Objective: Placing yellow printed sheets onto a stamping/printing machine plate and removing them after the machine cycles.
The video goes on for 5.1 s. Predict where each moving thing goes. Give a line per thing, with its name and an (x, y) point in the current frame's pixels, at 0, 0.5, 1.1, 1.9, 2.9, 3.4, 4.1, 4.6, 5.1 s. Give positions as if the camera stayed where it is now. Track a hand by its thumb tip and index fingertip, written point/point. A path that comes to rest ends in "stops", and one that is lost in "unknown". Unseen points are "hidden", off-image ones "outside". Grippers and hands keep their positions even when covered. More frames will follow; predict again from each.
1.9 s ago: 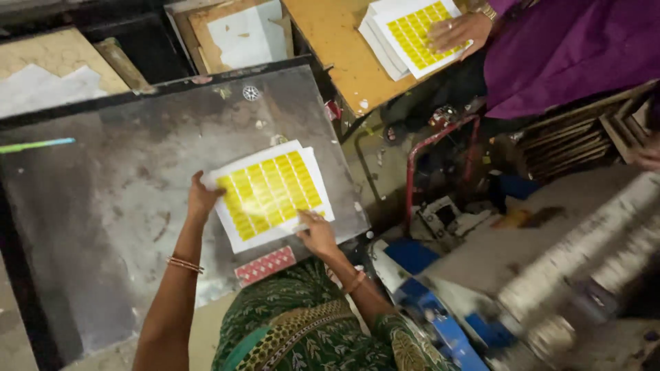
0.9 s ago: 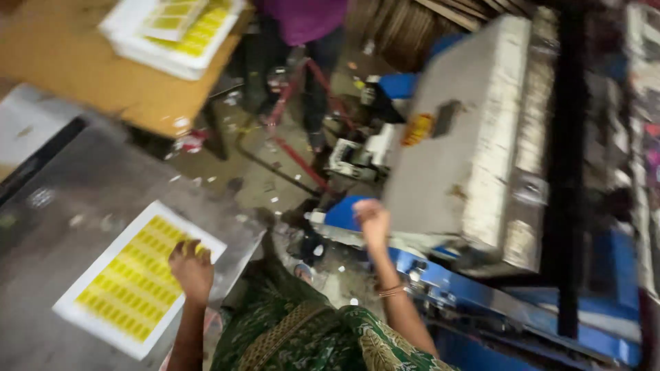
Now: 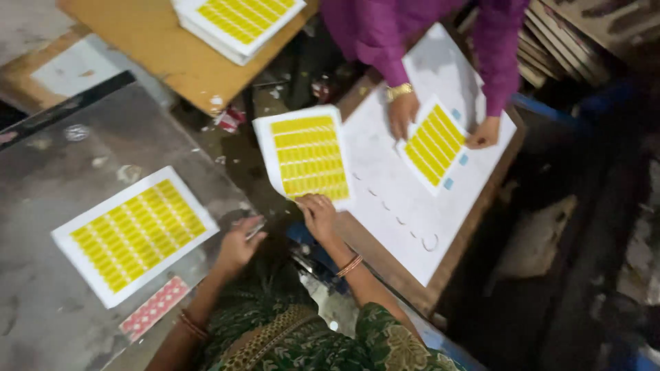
yellow label sheet: (307, 158) (157, 239) (169, 233) (159, 229) hidden hidden hidden hidden hidden
yellow label sheet: (434, 144) hidden hidden (492, 181) (158, 239) (159, 232) (133, 225) stops
yellow label sheet: (245, 12) (245, 12) (245, 12) (245, 12) (245, 12) hidden hidden (363, 145) (233, 197)
left hand: (261, 233)/(258, 218) (111, 234)/(109, 234) (115, 228)/(116, 217) (241, 232)/(240, 221) (115, 237)/(114, 229) (112, 229)/(111, 217) (238, 224)/(234, 209) (256, 231)/(254, 220) (178, 222)/(157, 200)
right hand: (292, 210)/(294, 199) (206, 259)/(199, 234) (240, 239)/(239, 213) (496, 191)/(488, 189) (191, 254)/(186, 237) (231, 244)/(226, 211) (502, 272)/(486, 268) (324, 205)/(348, 183) (198, 263)/(188, 248)

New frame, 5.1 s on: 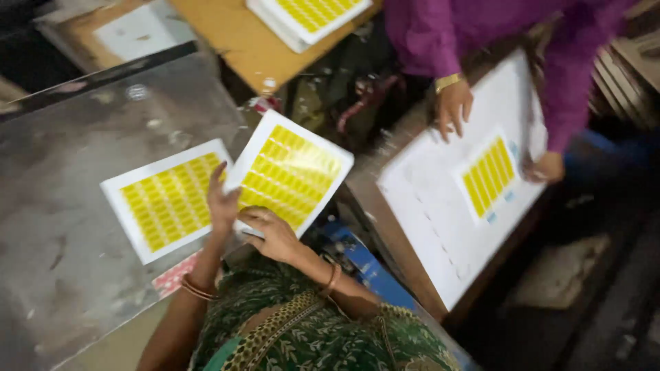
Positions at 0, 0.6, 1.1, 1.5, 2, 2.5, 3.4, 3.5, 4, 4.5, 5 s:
yellow label sheet: (289, 177) (187, 226) (187, 226) (187, 226) (187, 226) (187, 226) hidden hidden hidden hidden hidden
yellow label sheet: (489, 176) hidden hidden hidden (435, 146) (267, 155) (211, 217) (201, 217) (167, 216) stops
yellow label sheet: (315, 8) (315, 8) (315, 8) (315, 8) (315, 8) (315, 8) hidden hidden hidden (382, 150) (232, 184)
left hand: (237, 191)/(223, 166) (342, 297)/(356, 262) (381, 369)/outside (357, 288)/(347, 294) (290, 237)/(293, 235) (261, 209)/(255, 187) (167, 199)/(165, 185) (165, 185)/(154, 173) (257, 208)/(255, 198) (293, 222)/(292, 214) (184, 206)/(185, 212)
right hand: (254, 233)/(248, 217) (307, 115)/(310, 97) (488, 242)/(487, 218) outside (395, 192)/(424, 179) (269, 203)/(272, 186) (291, 233)/(291, 222) (321, 242)/(324, 233) (598, 296)/(570, 291) (373, 219)/(393, 192) (207, 240)/(198, 219)

